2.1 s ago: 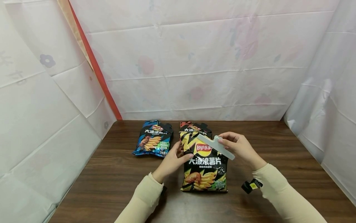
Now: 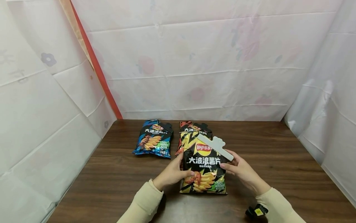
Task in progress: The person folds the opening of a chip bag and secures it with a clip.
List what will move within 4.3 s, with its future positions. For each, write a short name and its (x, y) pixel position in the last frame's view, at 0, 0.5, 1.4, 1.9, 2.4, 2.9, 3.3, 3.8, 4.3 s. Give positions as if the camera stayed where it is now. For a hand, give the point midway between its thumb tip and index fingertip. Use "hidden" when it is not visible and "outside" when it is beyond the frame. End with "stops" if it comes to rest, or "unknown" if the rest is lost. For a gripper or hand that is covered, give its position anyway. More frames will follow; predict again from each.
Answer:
yellow and black chip bag: (204, 165) (204, 165) (207, 162) (215, 159) (223, 154) (228, 152) (232, 151) (238, 147) (240, 143)
white bag clip: (216, 146) (216, 146) (219, 144) (226, 141) (236, 136) (240, 135) (244, 134) (248, 131) (249, 129)
left hand: (186, 160) (187, 159) (190, 158) (197, 156) (204, 156) (209, 155) (212, 156) (218, 155) (220, 153)
right hand: (218, 156) (216, 165) (218, 167) (226, 163) (234, 158) (238, 156) (241, 155) (245, 151) (248, 147)

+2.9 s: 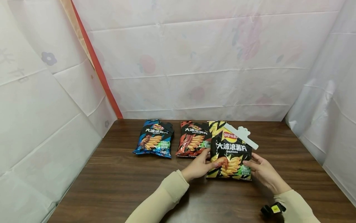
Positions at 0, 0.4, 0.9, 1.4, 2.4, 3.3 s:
yellow and black chip bag: (230, 152) (234, 151) (239, 147) (241, 143) (241, 140) (240, 139)
white bag clip: (241, 135) (246, 134) (250, 131) (251, 129) (248, 126) (246, 126)
left hand: (210, 155) (214, 156) (219, 155) (222, 153) (224, 149) (225, 149)
right hand: (239, 156) (243, 155) (247, 151) (250, 147) (250, 142) (251, 139)

